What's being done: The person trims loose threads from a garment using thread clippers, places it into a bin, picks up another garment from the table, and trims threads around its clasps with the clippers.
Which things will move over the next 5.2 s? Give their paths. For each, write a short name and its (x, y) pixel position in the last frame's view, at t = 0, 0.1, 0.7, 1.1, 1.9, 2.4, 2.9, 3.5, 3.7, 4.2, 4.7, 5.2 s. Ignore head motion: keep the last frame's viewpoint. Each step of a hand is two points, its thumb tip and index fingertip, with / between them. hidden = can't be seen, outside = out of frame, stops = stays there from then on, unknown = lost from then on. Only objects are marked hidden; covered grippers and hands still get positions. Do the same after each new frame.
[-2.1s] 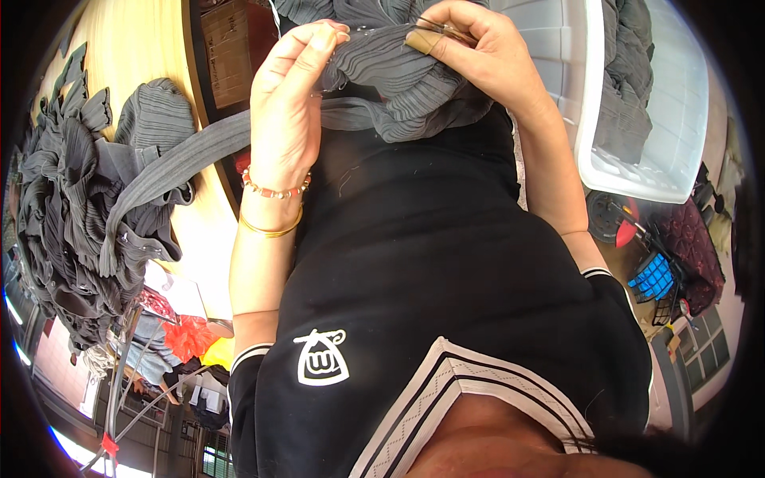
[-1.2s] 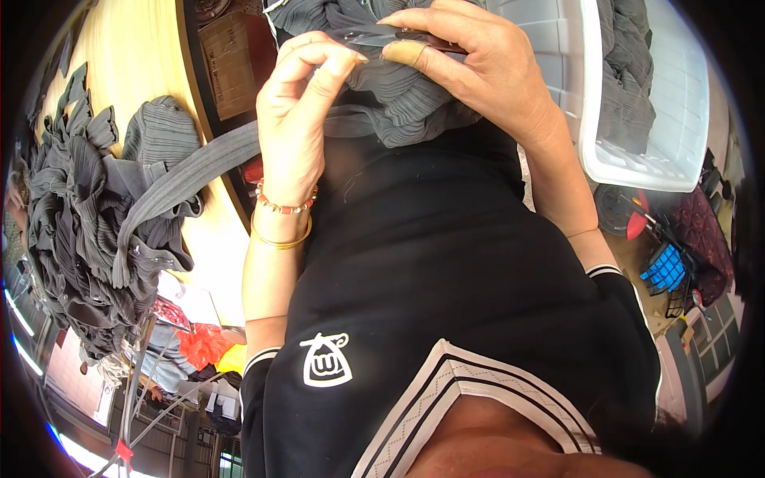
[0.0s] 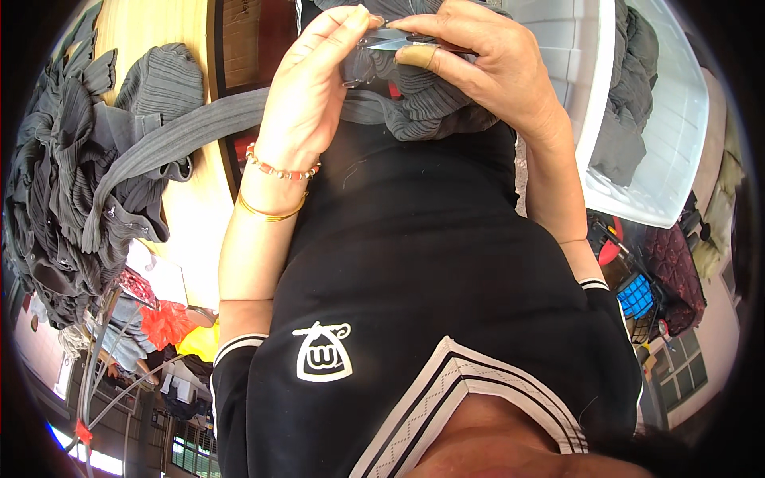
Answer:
grey ribbed garment with clasps: (406, 88) (405, 89) (409, 84) (434, 64) (453, 63) (450, 67) (444, 67) (421, 73) (413, 75) (419, 87) (419, 87) (448, 81)
metal thread clippers: (412, 41) (412, 43) (441, 35) (480, 9) (571, 34) (561, 40) (539, 38) (465, 33) (452, 36) (449, 49) (475, 55) (534, 38)
left hand: (340, 21)/(360, 15) (342, 21)/(364, 16) (324, 6)/(353, 2) (370, 39)/(380, 25) (388, 64)/(411, 1) (401, 52)/(413, 19) (378, 24)/(382, 11) (347, 10)/outside (349, 14)/(366, 1) (370, 20)/(390, 15) outside (388, 53)/(405, 29)
right hand: (416, 59)/(406, 25) (413, 60)/(401, 27) (404, 37)/(398, 24) (439, 15)/(435, 14) (525, 25)/(527, 33) (518, 37)/(521, 45) (502, 44)/(504, 45) (456, 54)/(454, 23) (447, 54)/(438, 21) (454, 72)/(438, 38) (440, 75)/(433, 48) (490, 50)/(490, 27)

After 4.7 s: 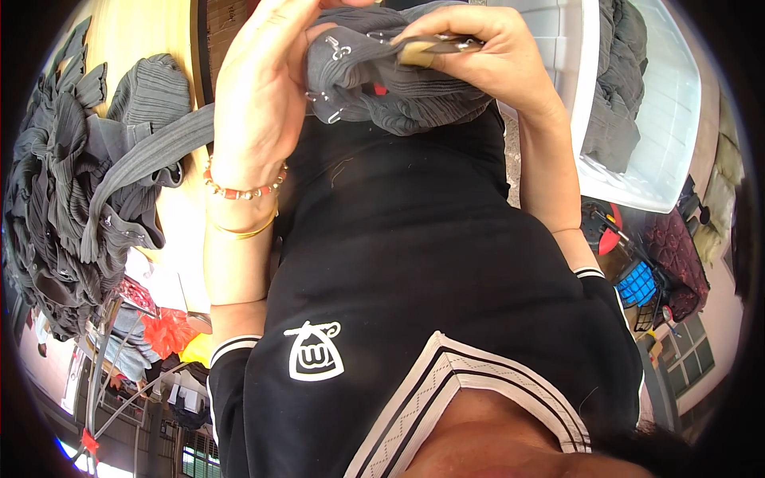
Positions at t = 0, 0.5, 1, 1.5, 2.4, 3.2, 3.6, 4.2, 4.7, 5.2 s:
grey ribbed garment with clasps: (392, 79) (422, 72) (431, 70) (422, 70) (398, 64) (398, 68) (401, 64) (370, 69) (366, 67) (371, 94)
metal thread clippers: (448, 44) (505, 21) (507, 36) (498, 41) (429, 24) (422, 28) (424, 21) (392, 28) (396, 28) (407, 33)
left hand: outside (360, 49)/(376, 25) (396, 63)/(393, 22) (371, 41)/(376, 32) (334, 37)/(337, 23) (346, 46)/(346, 40) (323, 37)/(330, 27) (301, 22)/(321, 10) (310, 26)/(330, 14) (242, 8)/outside
right hand: (415, 67)/(405, 40) (462, 37)/(459, 15) (451, 42)/(453, 19) (459, 44)/(442, 17) (402, 45)/outside (402, 37)/outside (412, 36)/(421, 2) (395, 58)/(383, 10) (401, 51)/(385, 15) (359, 73)/(348, 7)

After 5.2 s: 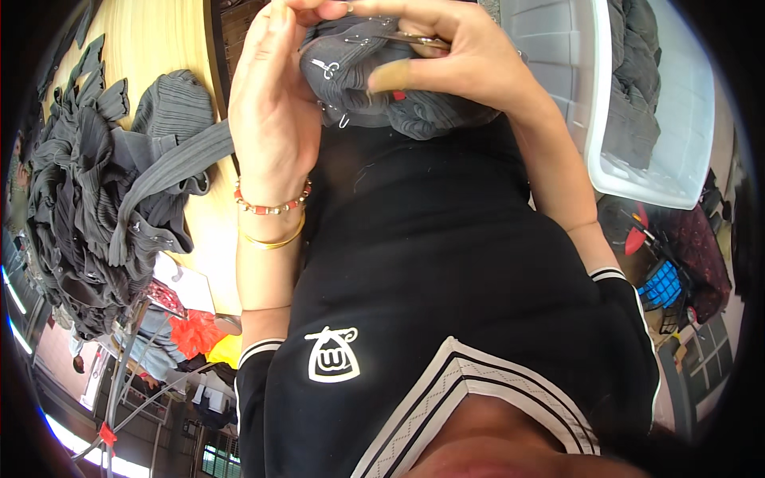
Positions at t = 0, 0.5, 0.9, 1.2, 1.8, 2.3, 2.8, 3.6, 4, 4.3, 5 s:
grey ribbed garment with clasps: (388, 102) (426, 73) (417, 77) (418, 79) (424, 80) (407, 78) stops
metal thread clippers: (418, 39) (481, 8) (469, 12) (456, 14) (475, 12) (453, 24) (472, 16) (469, 21) (455, 32) (455, 45) (468, 46)
left hand: (255, 25)/outside (354, 64)/(360, 20) (357, 56)/(360, 7) (375, 66)/(370, 30) (381, 60)/(384, 30) (311, 35)/(321, 23) (362, 64)/(341, 38) (355, 51)/(349, 44) (345, 46)/(343, 44) (322, 41)/(326, 34) (306, 49)/(314, 40)
right hand: (375, 82)/(359, 17) (427, 23)/(426, 15) (419, 26)/(417, 22) (404, 32)/(402, 31) (420, 20)/(419, 27) (411, 40)/(410, 41) (425, 26)/(426, 26) (423, 34)/(423, 31) (418, 42)/(425, 34) (431, 51)/(430, 41) (447, 47)/(436, 28)

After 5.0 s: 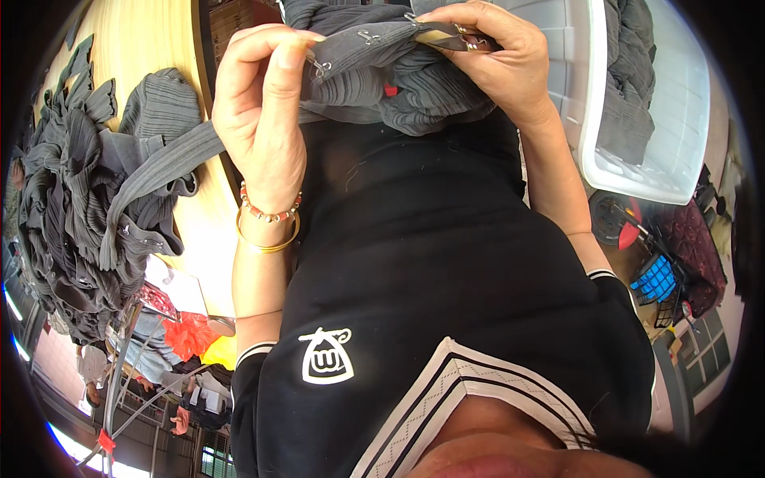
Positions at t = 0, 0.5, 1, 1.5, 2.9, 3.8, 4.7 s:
grey ribbed garment with clasps: (404, 74) (397, 77) (411, 85) (416, 92) (396, 98) (400, 97) (371, 110)
metal thread clippers: (461, 39) (437, 26) (455, 37) (450, 50) (436, 71) (431, 66) (399, 79)
left hand: (294, 43)/(302, 34) (286, 44)/(302, 31) (329, 76)/(347, 68) (341, 82)/(360, 78) (336, 70)/(354, 64) unknown
right hand: (440, 41)/(429, 21) (424, 64)/(422, 20) (434, 57)/(435, 16) (423, 68)/(417, 42) (431, 92)/(428, 53) (421, 80)/(421, 51) (399, 94)/(393, 56)

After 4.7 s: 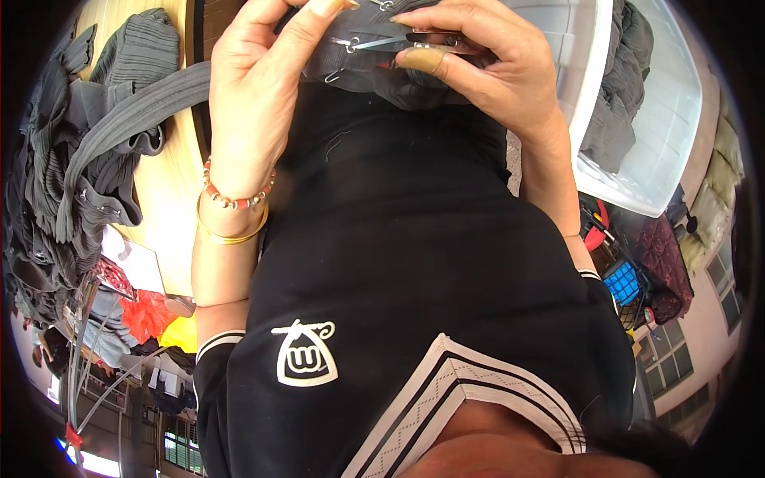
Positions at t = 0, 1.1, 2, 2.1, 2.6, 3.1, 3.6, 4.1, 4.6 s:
grey ribbed garment with clasps: (377, 69) (382, 79) (414, 41) (417, 40) (408, 25) (389, 12) (388, 25) (401, 30) (387, 19)
metal thread clippers: (412, 42) (419, 55) outside outside outside (467, 1) (429, 2) outside outside
left hand: outside (361, 10)/(372, 17) (343, 1)/outside (350, 19)/(360, 10) outside outside outside (359, 5)/outside outside
right hand: (409, 58)/(411, 17) (417, 71)/(416, 34) outside outside outside (431, 6)/outside outside outside outside

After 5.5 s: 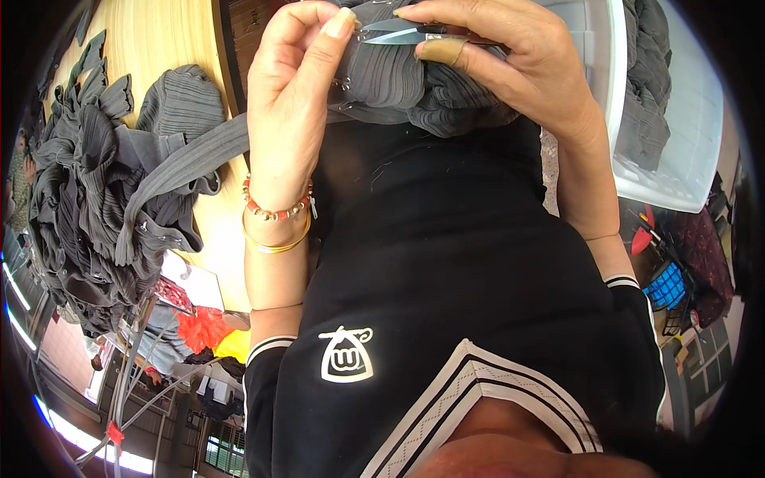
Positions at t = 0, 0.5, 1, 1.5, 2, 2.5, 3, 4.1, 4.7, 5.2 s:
grey ribbed garment with clasps: (409, 76) (417, 81) (414, 82) (409, 76) (413, 77) (396, 70) (394, 66) (399, 96) (406, 100) (406, 103)
metal thread clippers: (421, 33) (429, 41) (425, 47) (427, 40) (443, 30) (435, 76) (432, 80) stops
left hand: (324, 28)/(335, 11) (333, 30)/(341, 14) (332, 27)/(343, 16) (320, 29)/(336, 12) (325, 25)/(342, 8) (326, 21)/(336, 8) (332, 23)/(340, 10) (348, 11)/(360, 19) (357, 16)/(365, 26) (358, 16)/(367, 27)
right hand: (434, 57)/(426, 15) (435, 61)/(424, 22) (427, 55)/(420, 18) (429, 59)/(421, 20) (436, 54)/(428, 13) (440, 93)/(421, 55) (444, 96)/(423, 61) (438, 93)/(414, 59) (439, 96)/(408, 57) (437, 97)/(408, 60)

